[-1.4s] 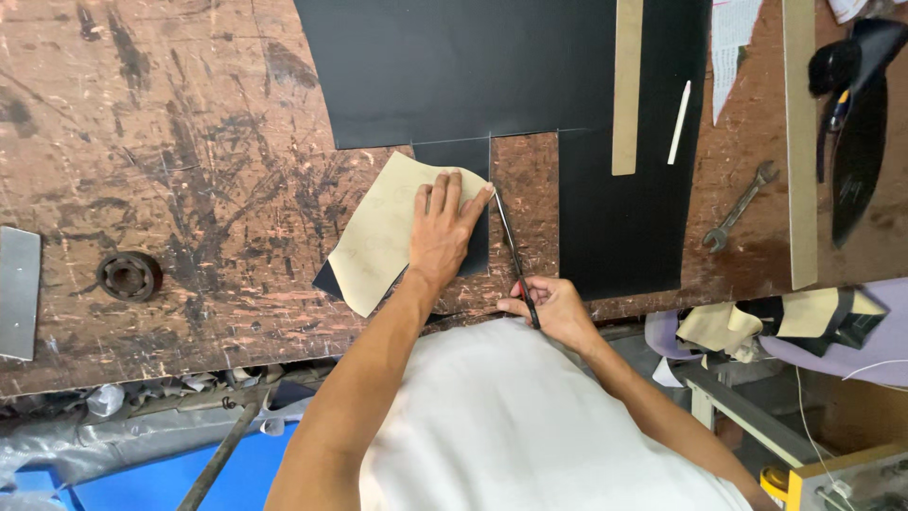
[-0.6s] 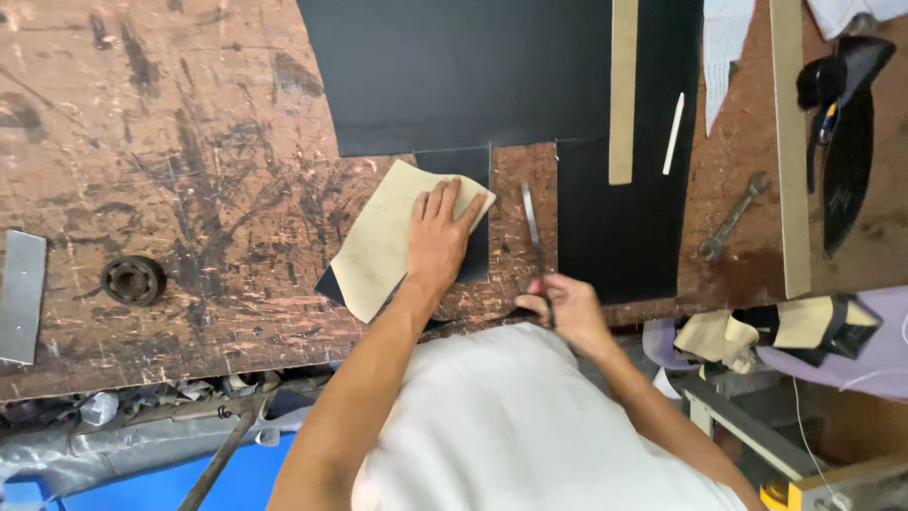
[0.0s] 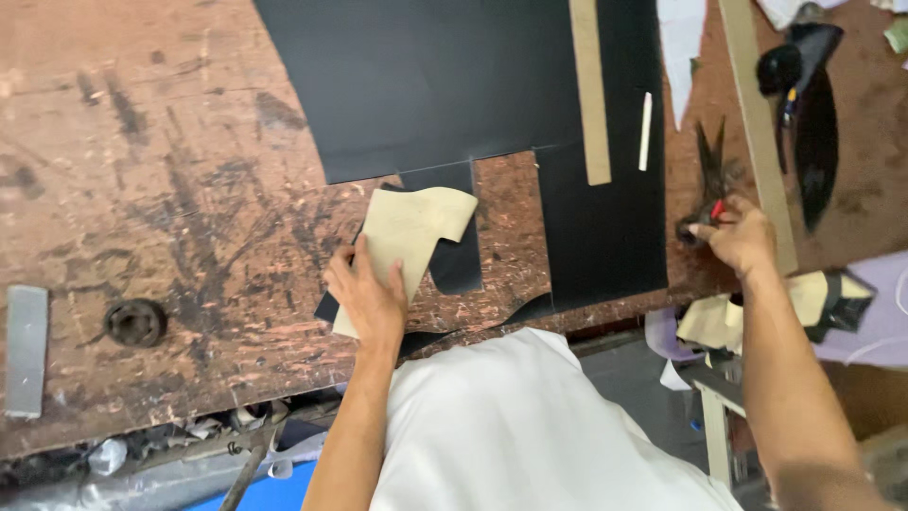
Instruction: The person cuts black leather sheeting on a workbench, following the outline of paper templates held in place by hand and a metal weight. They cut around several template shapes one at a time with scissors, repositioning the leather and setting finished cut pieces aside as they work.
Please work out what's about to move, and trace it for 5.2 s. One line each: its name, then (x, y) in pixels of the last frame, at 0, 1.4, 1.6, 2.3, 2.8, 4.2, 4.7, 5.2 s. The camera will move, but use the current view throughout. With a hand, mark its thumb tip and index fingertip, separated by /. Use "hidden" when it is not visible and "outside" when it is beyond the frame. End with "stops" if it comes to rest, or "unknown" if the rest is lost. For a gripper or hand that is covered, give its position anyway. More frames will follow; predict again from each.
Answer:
beige U-shaped template piece: (409, 234) outside outside (491, 67) (495, 65) outside (427, 78) (427, 86)
left hand: (396, 267)/(363, 240) (358, 129)/(344, 112) (383, 133)/(366, 124) (425, 229)/(415, 240) (416, 227)/(410, 241) unknown
right hand: (685, 225)/(726, 191) (503, 44)/(521, 9) (532, 39)/outside (578, 100)/(584, 101) (576, 99)/(586, 98) (436, 58)/(442, 48) (507, 53)/(507, 69) (507, 24)/(528, 13)

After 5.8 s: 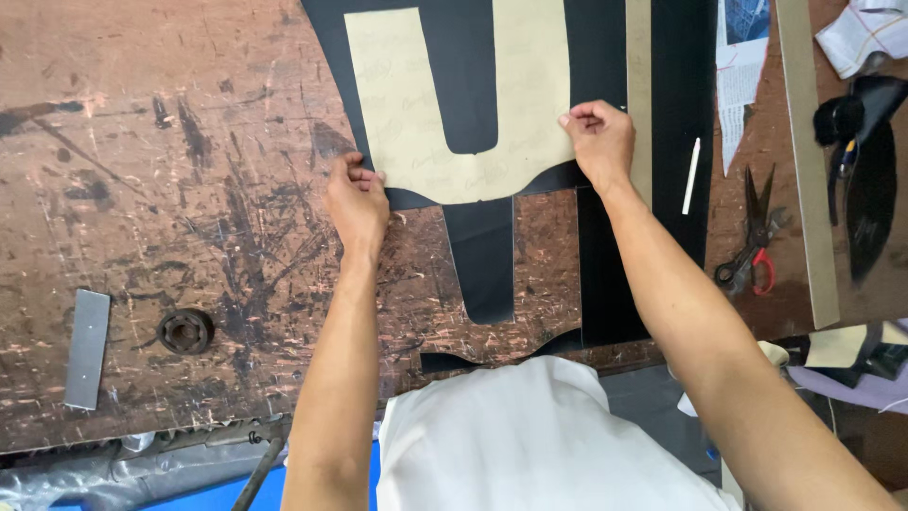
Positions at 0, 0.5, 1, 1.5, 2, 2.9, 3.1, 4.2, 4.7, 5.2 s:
round metal ball bearing: (186, 331) (186, 331) (186, 331) (186, 331) (186, 331) (186, 331) (186, 331) (186, 331) (192, 323) (380, 102)
left hand: (378, 172)/(361, 151) (377, 167)/(358, 157) (376, 167)/(360, 160) (375, 169)/(360, 162) (375, 168)/(361, 162) (437, 207)/(430, 173) (438, 209)/(429, 173) (220, 332)/(152, 331) (216, 314)/(146, 310) (404, 123)/(375, 62)
right hand: (554, 107)/(563, 104) (546, 107)/(561, 109) (546, 110)/(561, 112) (545, 112)/(561, 114) (545, 117)/(561, 117) (545, 116)/(561, 117) (543, 115)/(560, 117) (674, 138)/(684, 129) (733, 216)/(744, 207) (787, 150)/(799, 139)

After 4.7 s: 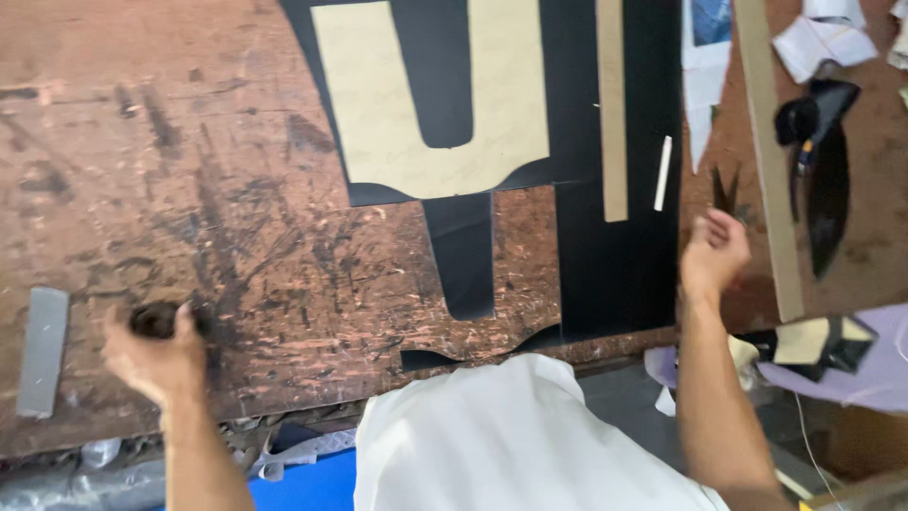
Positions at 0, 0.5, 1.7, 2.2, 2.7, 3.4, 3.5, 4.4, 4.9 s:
scissors with red and black handles: (725, 200) (725, 200) (725, 200) (725, 200) (725, 200) (725, 200) (737, 228) (730, 242) (570, 260)
round metal ball bearing: (159, 322) (356, 94) (364, 97) stops
flat rectangular metal plate: (43, 352) (43, 352) hidden (96, 364) (370, 192) (504, 81) (501, 81) (501, 152) (501, 152)
left hand: (185, 313)/(109, 309) (382, 116)/(352, 54) unknown
right hand: (703, 212)/(713, 203) (750, 147)/(761, 135) (683, 220)/(686, 213) (654, 234)/(657, 227) (678, 248)/(682, 239) (718, 260)/(736, 247) (703, 261)/(731, 243) (707, 299)/(726, 264) (564, 327)/(561, 316)

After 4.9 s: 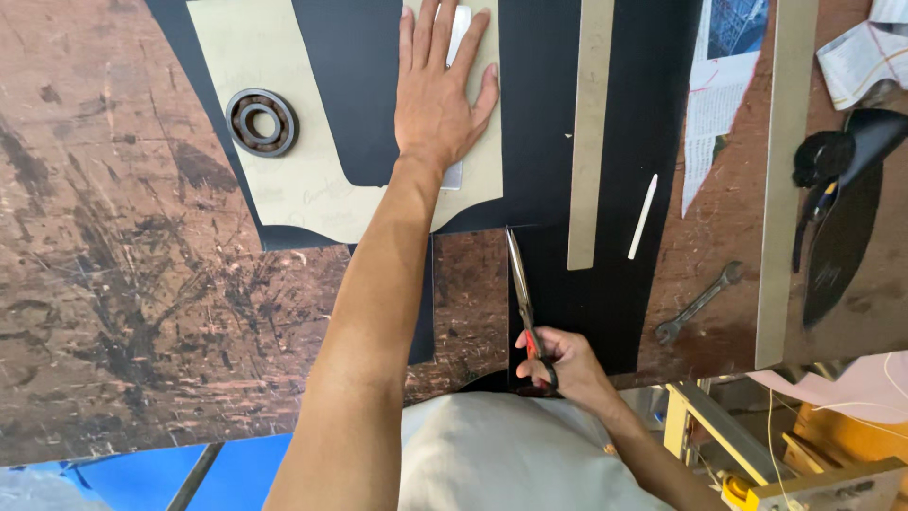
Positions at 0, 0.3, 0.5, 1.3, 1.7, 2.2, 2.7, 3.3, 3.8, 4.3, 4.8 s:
scissors with red and black handles: (525, 309) (519, 300) (519, 293) (512, 287) (512, 269) (511, 245) (507, 218) (506, 179) (503, 145) (501, 116) (503, 109)
right hand: (519, 366)/(520, 349) (499, 354)/(507, 334) (495, 343)/(506, 323) (486, 330)/(499, 315) (486, 316)/(499, 302) (482, 293)/(497, 280) (476, 263)/(493, 252) (476, 226)/(488, 218) (473, 191)/(485, 190) (471, 161)/(485, 160) (477, 147)/(487, 147)

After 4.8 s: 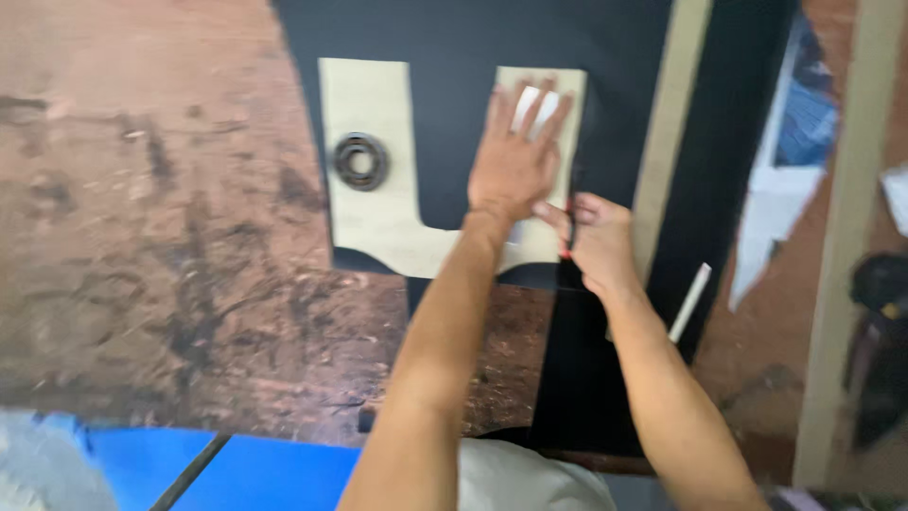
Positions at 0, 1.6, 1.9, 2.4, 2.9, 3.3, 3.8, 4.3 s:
scissors with red and black handles: (575, 185) (588, 211) (589, 209) (589, 205) (586, 186) (599, 210) (647, 271) (653, 255)
right hand: (542, 211)/(550, 212) (552, 172)/(557, 187) (555, 171)/(565, 196) (556, 174)/(566, 198) (560, 176)/(569, 189) (600, 251)/(586, 251) (693, 328)/(673, 297) (698, 302)/(679, 275)

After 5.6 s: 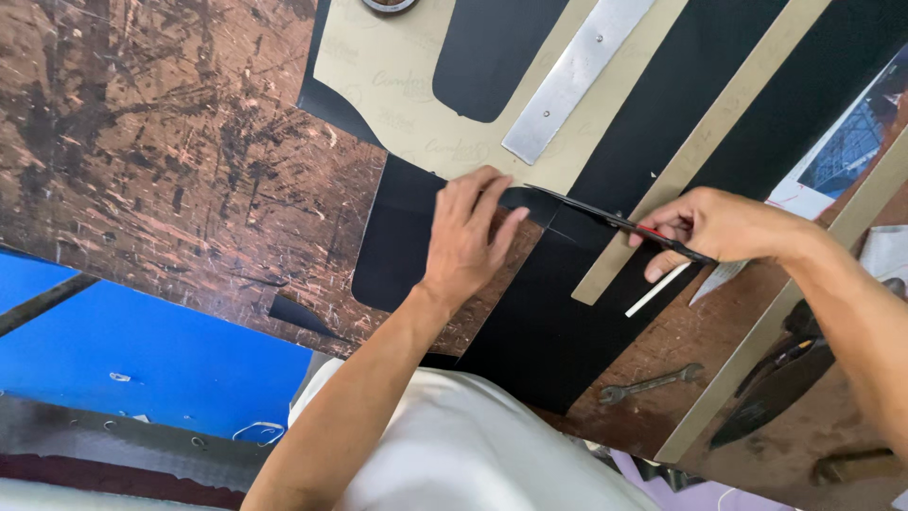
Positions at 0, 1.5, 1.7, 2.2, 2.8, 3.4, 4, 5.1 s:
scissors with red and black handles: (617, 220) (600, 187) (599, 187) (586, 201) (569, 217) (553, 219) (542, 221) (479, 265)
left hand: (522, 214)/(507, 179) (510, 212)/(485, 179) (508, 211)/(484, 179) (469, 214)/(475, 169) (463, 211)/(470, 160) (425, 199)/(426, 161) stops
right hand: (644, 276)/(641, 252) (651, 237)/(643, 196) (646, 240)/(639, 199) (624, 256)/(622, 219) (594, 275)/(599, 247) (575, 278)/(576, 253) (556, 278)/(558, 254) (462, 307)/(469, 291)

